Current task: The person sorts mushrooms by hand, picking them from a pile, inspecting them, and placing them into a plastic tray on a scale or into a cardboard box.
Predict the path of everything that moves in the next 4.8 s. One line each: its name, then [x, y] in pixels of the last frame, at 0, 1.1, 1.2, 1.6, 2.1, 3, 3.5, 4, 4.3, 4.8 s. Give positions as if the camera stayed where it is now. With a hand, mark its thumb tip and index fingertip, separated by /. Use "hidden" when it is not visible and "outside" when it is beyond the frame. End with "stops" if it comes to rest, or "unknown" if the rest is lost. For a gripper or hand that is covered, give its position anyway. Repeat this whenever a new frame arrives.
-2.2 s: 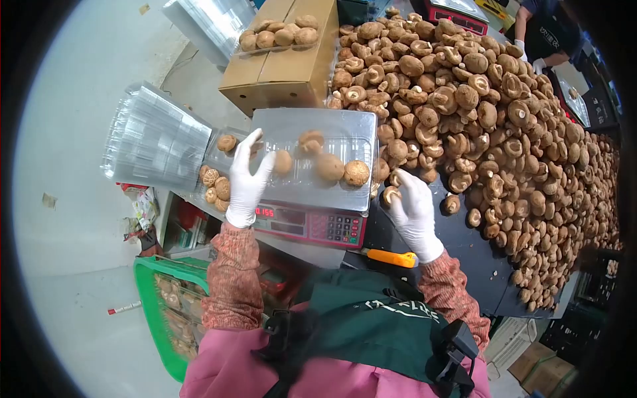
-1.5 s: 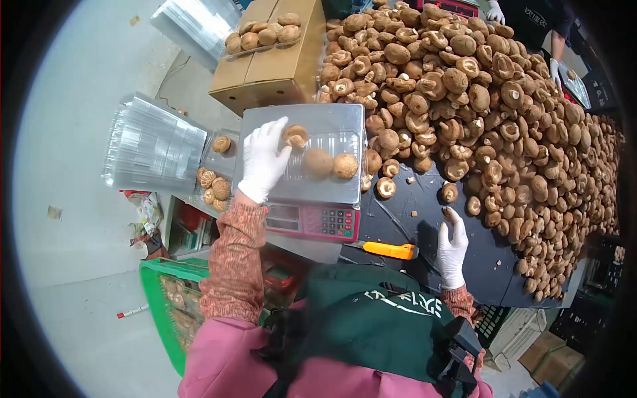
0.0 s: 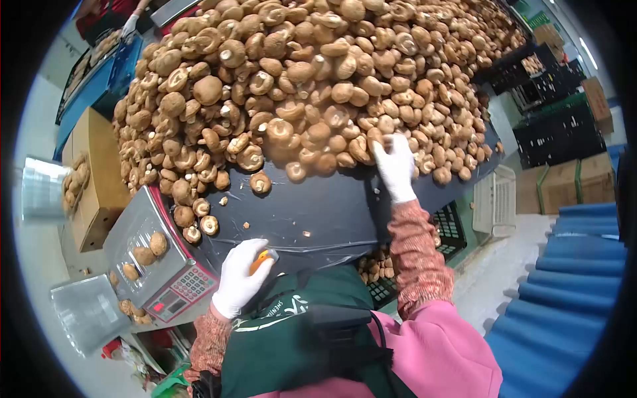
large oval brown mushroom: [377, 141] [338, 219] [342, 221] [336, 234] [325, 227] [343, 201] [313, 204] [301, 217] [235, 247] [133, 269]
pale round mushroom: hidden hidden hidden hidden hidden hidden [390, 127] [363, 161] [256, 206] [136, 225]
left hand: [269, 261]/[265, 243] [333, 233]/[322, 208] [337, 236]/[325, 211] [331, 236]/[329, 220] [310, 227]/[314, 222] [340, 209]/[345, 187] [303, 225]/[309, 180] [290, 239]/[300, 192] [220, 268]/[226, 228] [141, 278]/[119, 269]
right hand: [374, 144]/[385, 136] [339, 236]/[338, 212] [343, 237]/[343, 216] [339, 250]/[338, 227] [363, 163]/[373, 146] [378, 200]/[377, 184] [391, 126]/[394, 117] [373, 178]/[370, 149] [259, 231]/[250, 204] [138, 241]/[126, 229]

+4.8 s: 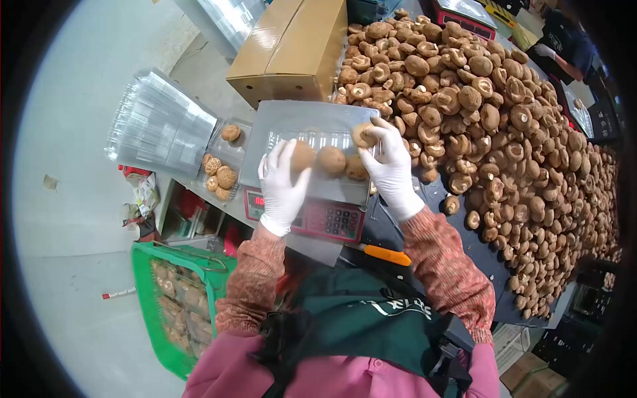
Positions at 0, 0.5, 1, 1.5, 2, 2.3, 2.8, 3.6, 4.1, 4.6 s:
round dark brown mushroom: hidden hidden [464, 143] [441, 183] [364, 142] [432, 199] [471, 254] [502, 309] hidden hidden
brown mushroom: hidden hidden hidden hidden hidden hidden [473, 95] [473, 95] [496, 158] [482, 323]
left hand: [303, 172]/[293, 143] [302, 172]/[295, 147] [362, 188]/[367, 156] [433, 203]/[434, 162] [363, 161]/[346, 116] [421, 218]/[428, 166] [438, 215]/[449, 184] [467, 148]/[462, 114] [493, 175]/[503, 147] [453, 113]/[458, 83]
right hand: [362, 151]/[367, 131] [423, 183]/[423, 171] [470, 144]/[468, 141] [441, 201]/[455, 174] [444, 195]/[457, 167] [429, 207]/[433, 183] [494, 228]/[505, 206] [497, 312]/[508, 305] [502, 257]/[517, 238] [475, 331]/[489, 319]

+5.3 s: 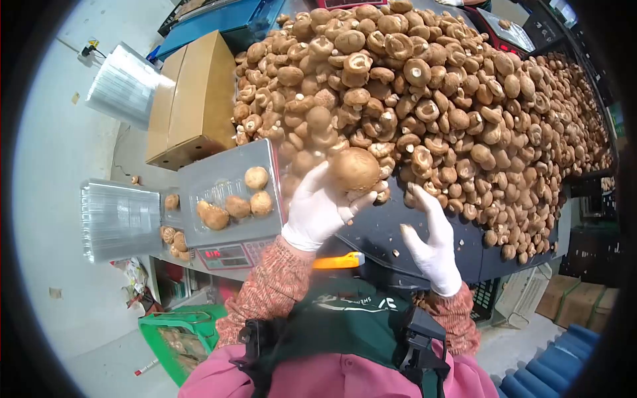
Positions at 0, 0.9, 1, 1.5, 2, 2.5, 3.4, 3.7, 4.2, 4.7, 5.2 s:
large wide-capped mushroom: [354, 169] [355, 205] [347, 204] [457, 278] hidden hidden hidden hidden hidden hidden hidden
small brown mushroom: hidden hidden hidden [402, 164] [421, 159] [506, 268] hidden hidden hidden hidden hidden
small ragged tan mushroom: hidden hidden hidden hidden hidden hidden [492, 238] [492, 238] [498, 256] [494, 266] [491, 265]
left hand: [322, 163]/[354, 151] [304, 215]/[323, 209] [305, 215]/[321, 209] [295, 218]/[309, 212] [322, 227]/[331, 220] [331, 228]/[338, 224] [418, 260]/[420, 255] [431, 261]/[432, 254] [472, 263]/[471, 252] [497, 267]/[491, 253] [494, 270]/[490, 258]
right hand: [400, 228]/[414, 187] [387, 206]/[365, 185] [379, 207]/[361, 185] [456, 286]/[460, 267] [421, 173]/[431, 159] [502, 277]/[509, 267] [501, 295]/[506, 288] [493, 245]/[501, 244] [491, 261]/[502, 254] [500, 273]/[506, 266] [498, 280]/[510, 267]

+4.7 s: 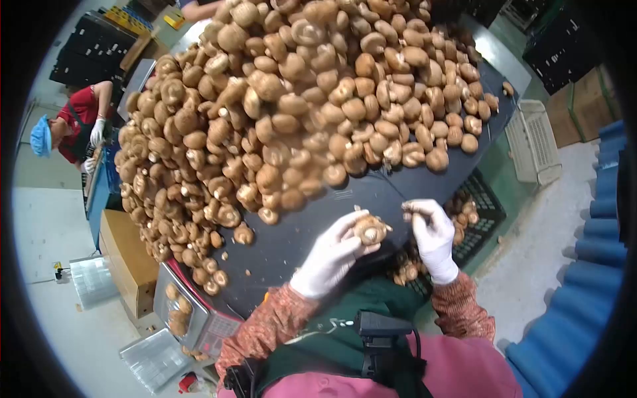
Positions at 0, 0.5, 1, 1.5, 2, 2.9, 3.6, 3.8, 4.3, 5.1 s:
round tan mushroom: [437, 159] [437, 159] [438, 159] [420, 197] [387, 220] [369, 237] [362, 245] [362, 249] [364, 254] [354, 268]
brown white-stemmed mushroom: [413, 154] [413, 154] [413, 154] [413, 154] [413, 154] [413, 154] [414, 156] [417, 165] [410, 179] [360, 242]
left hand: [360, 237]/[366, 211] [368, 239]/[371, 216] [381, 259]/[385, 246] [383, 250]/[389, 238] [366, 239]/[376, 231] [351, 234]/[369, 216] [349, 241]/[371, 226] [348, 237]/[370, 232] [352, 237]/[372, 236] [356, 240]/[364, 234]
right hand: [411, 216]/[408, 205] [389, 244]/[394, 216] [437, 166]/[451, 159] [423, 214]/[429, 193] [395, 235]/[403, 211] [414, 205]/[418, 194] [416, 170]/[430, 143] [416, 174]/[426, 159] [406, 192]/[425, 168] [391, 187]/[397, 166]

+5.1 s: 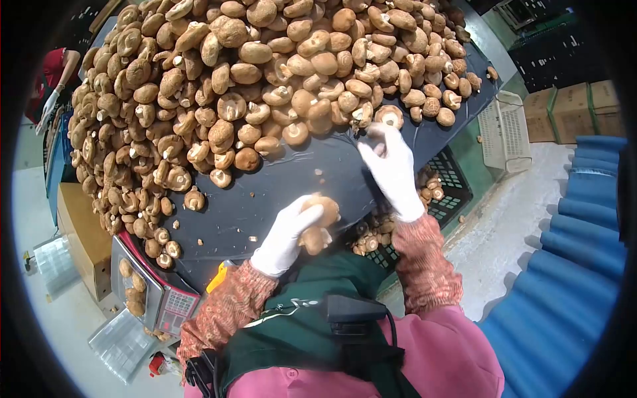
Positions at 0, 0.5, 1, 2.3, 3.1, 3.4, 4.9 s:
round tan mushroom: [315, 240] [312, 248] [306, 250] [309, 262] [289, 246] [287, 244] [211, 309]
brown white-stemmed mushroom: [321, 210] [324, 214] hidden hidden [309, 225] [309, 224] [212, 294]
large cracked tan mushroom: hidden [370, 146] [322, 205] [332, 221] [294, 194] [291, 194] [191, 275]
smooth orange-brown mushroom: hidden [367, 149] [367, 149] [367, 149] [377, 146] [375, 155] [214, 273]
left hand: [318, 208]/[326, 201] [325, 218]/[334, 194] [319, 210]/[331, 200] [321, 230]/[337, 218] [265, 191]/[305, 198] [266, 189]/[309, 194] [176, 280]/[201, 264]
right hand: [360, 151]/[368, 129] [368, 168]/[381, 128] [339, 225]/[343, 194] [371, 208]/[365, 196] [369, 151]/[385, 136] [393, 158]/[375, 149] [198, 226]/[187, 194]

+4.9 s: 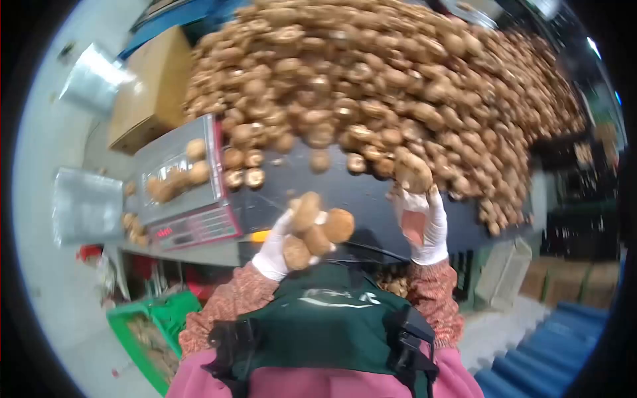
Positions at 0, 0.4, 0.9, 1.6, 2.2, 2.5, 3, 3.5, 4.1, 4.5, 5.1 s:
round tan mushroom: [296, 253] [191, 275] [154, 255] [139, 243] [149, 251] hidden hidden hidden [123, 247] [131, 263] [139, 241]
brown white-stemmed mushroom: [317, 240] [201, 259] [162, 241] [146, 227] [156, 231] [136, 225] [140, 218] [144, 212] [126, 227] [136, 249] [148, 229]
large cracked tan mushroom: [306, 211] [187, 239] [155, 224] [138, 214] [151, 180] [145, 166] [133, 172] [140, 179] stops
smooth orange-brown mushroom: [338, 225] [207, 239] [166, 221] [163, 160] stops
large light tan mushroom: [413, 172] [181, 173] [154, 172] stops
left hand: [285, 204]/[322, 210] [168, 240]/[201, 235] [139, 226]/[166, 219] [123, 217]/[149, 207] [148, 223]/[162, 217] [138, 225]/[135, 201] [152, 216]/[149, 199] [146, 215]/[143, 196] [121, 225]/[126, 216] [128, 239]/[138, 239] [145, 215]/[150, 221]
right hand: [438, 186]/[410, 160] [184, 187]/[185, 157] [156, 217]/[142, 190] [170, 158]/[167, 145] [155, 198]/[148, 166] [145, 184]/[148, 149] [135, 185]/[133, 159] [142, 188]/[139, 170] [152, 150]/[155, 135] [235, 151]/[237, 147] [208, 158]/[210, 154]

